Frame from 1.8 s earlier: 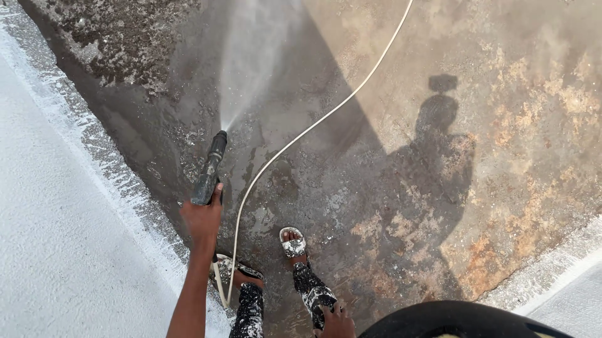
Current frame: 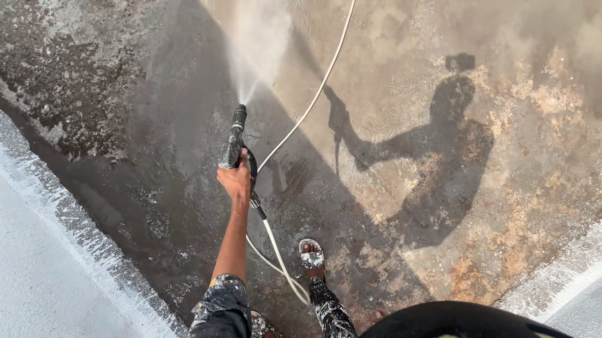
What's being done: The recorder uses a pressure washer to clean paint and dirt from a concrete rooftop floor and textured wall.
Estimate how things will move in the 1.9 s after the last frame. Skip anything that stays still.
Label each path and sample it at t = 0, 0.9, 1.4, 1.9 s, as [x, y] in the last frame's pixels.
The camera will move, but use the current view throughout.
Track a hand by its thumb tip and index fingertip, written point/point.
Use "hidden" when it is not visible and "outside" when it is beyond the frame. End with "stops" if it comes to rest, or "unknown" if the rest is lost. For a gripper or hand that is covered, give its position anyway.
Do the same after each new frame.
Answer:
black pressure washer spray gun with white hose: [234, 141] [228, 244] [225, 292] [258, 180]

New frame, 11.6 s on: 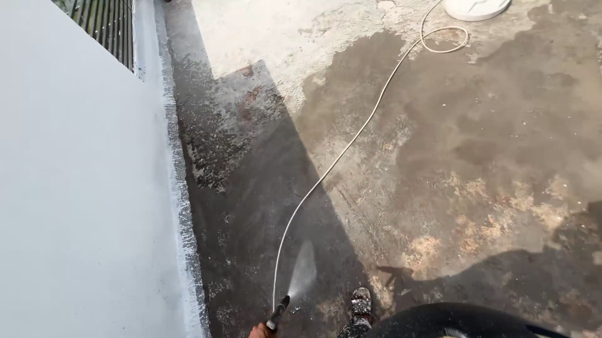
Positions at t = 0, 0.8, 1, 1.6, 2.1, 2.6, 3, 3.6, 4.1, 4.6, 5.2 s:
black pressure washer spray gun with white hose: [277, 315] [353, 280] [367, 270] [382, 209] [405, 183] [409, 173] [406, 184] [286, 292] [227, 325] [182, 337] [193, 318]
left hand: [283, 322]/[271, 325] [358, 294]/[345, 298] [372, 283]/[357, 287] [390, 216]/[374, 225] [415, 191]/[395, 202] [418, 180]/[399, 190] [412, 193]/[397, 199] [280, 297]/[276, 293] [217, 323]/[213, 323] [168, 334]/[168, 332] [185, 316]/[186, 315]

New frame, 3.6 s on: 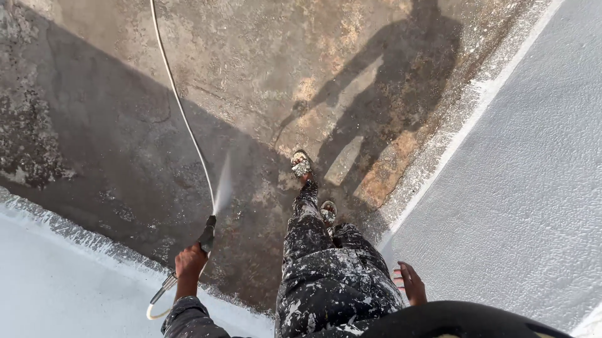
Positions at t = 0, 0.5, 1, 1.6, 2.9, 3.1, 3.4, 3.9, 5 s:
black pressure washer spray gun with white hose: [206, 238] [174, 303] outside [150, 308] [261, 323] outside outside outside outside
left hand: [202, 246]/[198, 245] [162, 312]/[159, 313] outside [140, 314]/[141, 311] [254, 329]/[250, 323] outside outside outside outside
right hand: [403, 264]/[398, 261] [408, 296]/[401, 288] [389, 324]/[384, 317] outside outside outside outside outside outside

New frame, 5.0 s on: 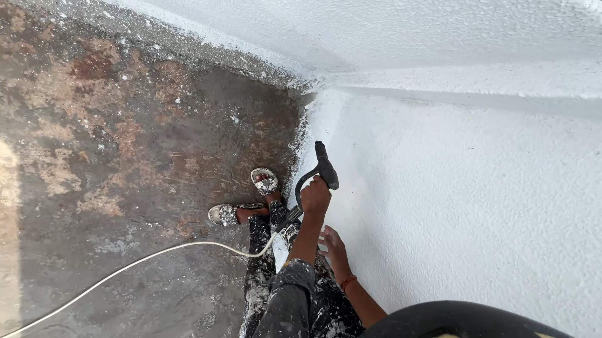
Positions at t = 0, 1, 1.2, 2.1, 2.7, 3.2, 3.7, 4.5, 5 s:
black pressure washer spray gun with white hose: [325, 169] [183, 153] [245, 152] [122, 128] [291, 191] [161, 201] [244, 171] [182, 173] [158, 163]
left hand: [321, 185]/[318, 184] [195, 166]/[186, 165] [246, 171]/[238, 166] [137, 147]/[133, 148] [289, 205]/[287, 204] [177, 215]/[168, 218] [243, 187]/[238, 184] [190, 191]/[180, 182] [172, 179]/[163, 177]
right hand: [328, 231]/[325, 226] [333, 224]/[329, 220] [330, 227]/[327, 223] [335, 219]/[333, 215] [328, 224]/[328, 220] [319, 230]/[319, 225] [313, 231]/[315, 224] [283, 237]/[289, 228] [238, 221]/[245, 211]

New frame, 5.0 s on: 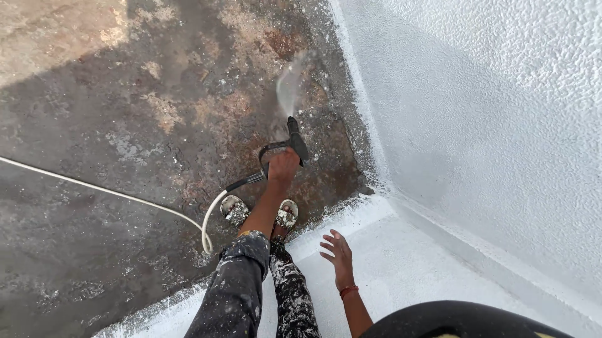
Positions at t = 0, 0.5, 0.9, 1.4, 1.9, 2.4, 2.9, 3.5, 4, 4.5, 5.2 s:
black pressure washer spray gun with white hose: [296, 143] [210, 244] outside [329, 274] [319, 289] [268, 276] [293, 255] [256, 206] [273, 188] [253, 164] [291, 102]
left hand: [291, 160]/[288, 154] [221, 260]/[210, 257] [274, 329]/[280, 331] [338, 272]/[345, 272] [325, 285]/[334, 283] [278, 277]/[283, 280] [302, 255]/[308, 262] [269, 209]/[274, 219] [282, 197]/[277, 200] [270, 170]/[268, 178] [304, 114]/[298, 118]
right hand: [336, 237]/[329, 232] [321, 202]/[319, 200] [365, 140]/[363, 139] [379, 162]/[374, 158] [405, 184]/[389, 169] [402, 184]/[389, 167] [401, 187]/[390, 170] [400, 179]/[390, 163] [400, 168]/[392, 153] [386, 162]/[380, 149] [362, 122]/[360, 113]

